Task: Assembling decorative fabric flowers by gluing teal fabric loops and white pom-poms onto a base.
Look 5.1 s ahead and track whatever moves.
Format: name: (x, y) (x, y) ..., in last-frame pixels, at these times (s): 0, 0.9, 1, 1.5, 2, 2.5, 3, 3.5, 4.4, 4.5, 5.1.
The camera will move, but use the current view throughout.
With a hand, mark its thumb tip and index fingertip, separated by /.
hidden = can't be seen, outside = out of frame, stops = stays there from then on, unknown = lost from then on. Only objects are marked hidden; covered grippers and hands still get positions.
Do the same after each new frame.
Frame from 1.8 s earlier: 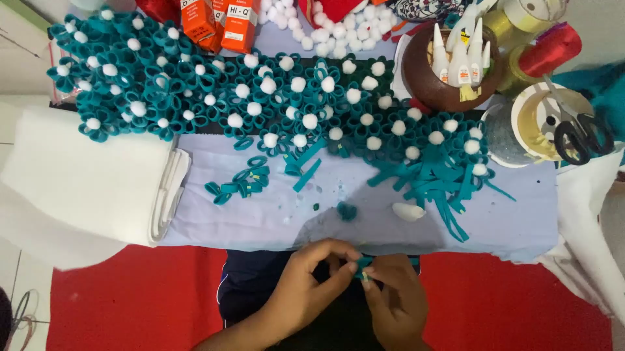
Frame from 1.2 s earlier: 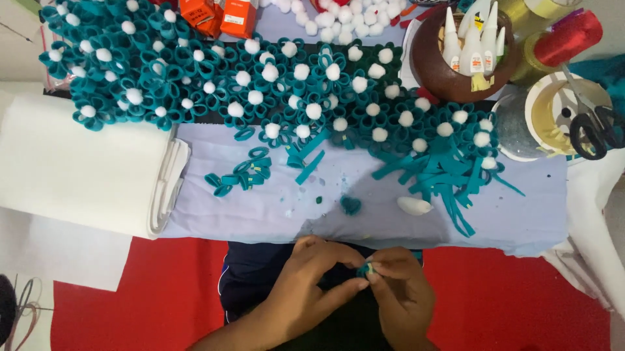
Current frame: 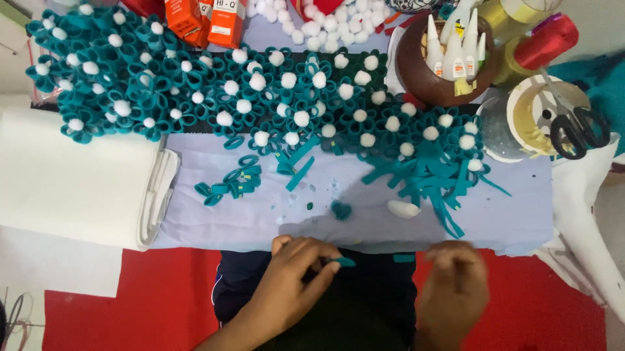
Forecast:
teal fabric loop: (343, 262) (345, 259) (345, 259) (344, 252) (341, 258) (344, 259) (343, 264) (344, 262) (375, 265) (376, 264) (336, 251)
left hand: (337, 266)/(339, 261) (340, 263)/(342, 259) (340, 263)/(342, 258) (338, 257)/(341, 250) (335, 261)/(338, 258) (338, 264)/(343, 259) (338, 269)/(342, 264) (336, 266)/(343, 258) (369, 262)/(375, 253) (370, 263)/(372, 248) (335, 251)/(338, 245)
right hand: (443, 253)/(437, 257) (479, 215)/(495, 227) (490, 218)/(495, 225) (513, 200)/(501, 184) (523, 214)/(538, 193) (505, 219)/(500, 214) (528, 225)/(529, 203) (407, 267)/(405, 258) (382, 274)/(386, 265) (385, 272)/(384, 265) (568, 152)/(575, 141)

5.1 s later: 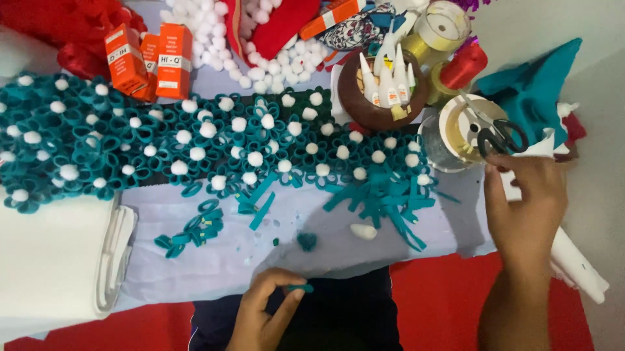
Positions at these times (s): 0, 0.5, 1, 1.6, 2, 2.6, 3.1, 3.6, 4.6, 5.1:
teal fabric loop: (302, 289) (306, 290) (300, 291) (322, 302) (317, 292) (316, 284) (315, 297) (322, 292) outside outside
left hand: (301, 289)/(303, 282) (307, 289)/(308, 285) (301, 291)/(302, 286) (319, 303)/(326, 291) (315, 294)/(320, 282) (314, 286)/(318, 276) (318, 301)/(316, 286) (326, 294)/(323, 280) outside outside
right hand: (489, 166)/(493, 156) (469, 155)/(476, 144) (495, 153)/(492, 151) (356, 296)/(348, 290) (349, 292)/(337, 284) (344, 283)/(333, 275) (343, 302)/(329, 286) (342, 300)/(336, 282) outside/(322, 337) outside

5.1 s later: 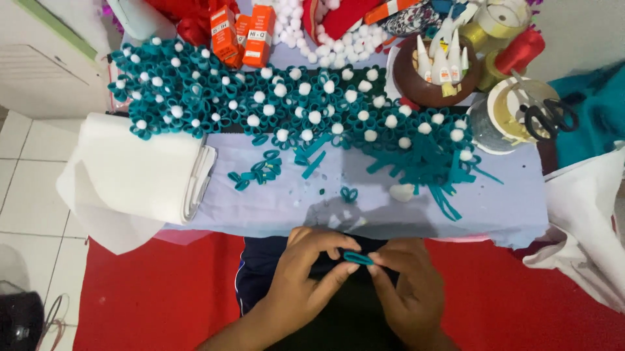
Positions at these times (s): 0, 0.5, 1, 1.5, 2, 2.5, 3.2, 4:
teal fabric loop: (358, 258) (370, 244) (349, 225) (345, 213) (332, 184) (335, 186) stops
left hand: (354, 263)/(354, 245) (352, 263)/(358, 225) (339, 235)/(336, 214) (337, 219)/(341, 206) (336, 187)/(335, 180) (339, 199)/(333, 175) (345, 204)/(334, 184) (328, 198)/(335, 192)
right hand: (370, 266)/(372, 257) (380, 252)/(384, 245) (358, 236)/(360, 231) (354, 225)/(356, 219) (390, 224)/(392, 220) (414, 206)/(442, 190) (401, 202)/(424, 184) (398, 194)/(410, 184)

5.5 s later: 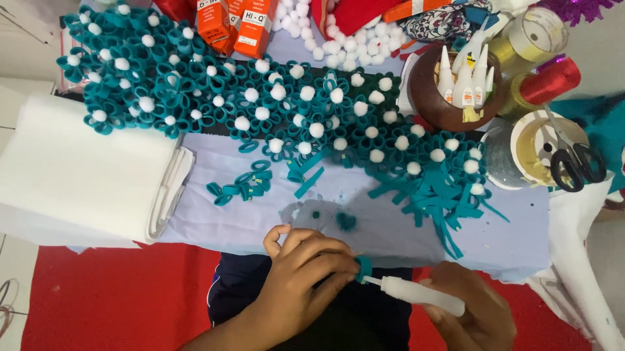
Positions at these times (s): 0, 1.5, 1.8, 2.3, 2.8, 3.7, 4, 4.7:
teal fabric loop: (363, 269) (364, 271) (356, 260) (337, 228) (328, 227) (326, 238) (339, 260) (347, 268)
small white glue bottle: (420, 294) (425, 299) (443, 274) (416, 222) (405, 222) stops
partial teal loop flower: (346, 221) (346, 221) (346, 221) (346, 221) (346, 221) (341, 225) (356, 258) (358, 266)
left hand: (355, 270)/(358, 268) (354, 271)/(356, 271) (348, 264)/(350, 259) (325, 234)/(331, 230) (320, 233)/(326, 231) (311, 244)/(323, 239) (315, 262)/(331, 263) (324, 269)/(339, 275)
right hand: (424, 300)/(426, 279) (429, 301)/(433, 282) (453, 277)/(442, 270) (408, 229)/(419, 220) (371, 257)/(373, 248) (351, 237)/(349, 230) (369, 272)/(365, 268) (370, 281)/(364, 277)

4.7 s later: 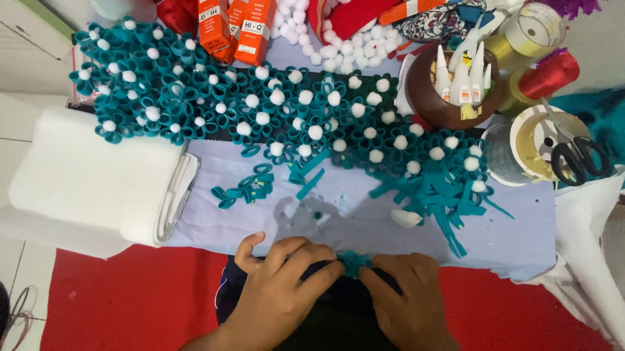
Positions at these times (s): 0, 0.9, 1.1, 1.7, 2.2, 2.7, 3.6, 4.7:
teal fabric loop: (346, 263) (343, 270) (344, 269) (348, 264) (344, 258) (333, 236) (334, 230) (324, 230)
small white glue bottle: (406, 218) (406, 218) (406, 218) (406, 218) (406, 218) (406, 218) (408, 216) (364, 169)
partial teal loop flower: (358, 262) (356, 273) (356, 273) (360, 265) (356, 258) (342, 236) (344, 229) (333, 229)
left hand: (323, 264)/(337, 270) (335, 280)/(338, 290) (339, 281)/(340, 284) (341, 281)/(326, 250) (352, 272)/(343, 243) (323, 262)/(303, 221) (324, 241)/(328, 239) (314, 242)/(322, 237)
right hand: (371, 277)/(364, 273) (366, 292)/(362, 287) (364, 289)/(362, 286) (370, 284)/(370, 273) (367, 276)/(365, 267) (351, 251)/(349, 240) (402, 226)/(420, 220) (368, 182)/(369, 168)

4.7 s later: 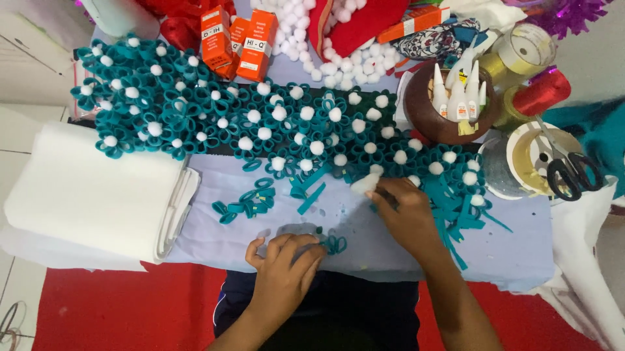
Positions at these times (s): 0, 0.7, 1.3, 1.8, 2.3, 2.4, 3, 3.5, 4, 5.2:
teal fabric loop: (326, 246) (348, 227) (343, 227) stops
partial teal loop flower: (335, 245) (356, 226) stops
teal fabric loop: hidden hidden hidden (264, 209) (293, 220) (313, 236) (351, 273) (347, 277) (344, 284) (347, 289)
left hand: (316, 257)/(324, 253) (329, 242)/(344, 235) (296, 234)/(296, 225) (268, 213)/(262, 204) (291, 231)/(288, 224) (309, 249)/(307, 243) (348, 276)/(352, 260) (347, 279)/(347, 277) (346, 287)/(346, 286) (348, 291)/(352, 290)
right hand: (369, 196)/(370, 183) (394, 216)/(384, 197) (398, 225)/(398, 211) (367, 261)/(359, 254) (350, 264)/(341, 256) (348, 263)/(343, 247) (359, 278)/(355, 262) (372, 281)/(362, 270) (363, 284)/(355, 277) (367, 286)/(357, 286)

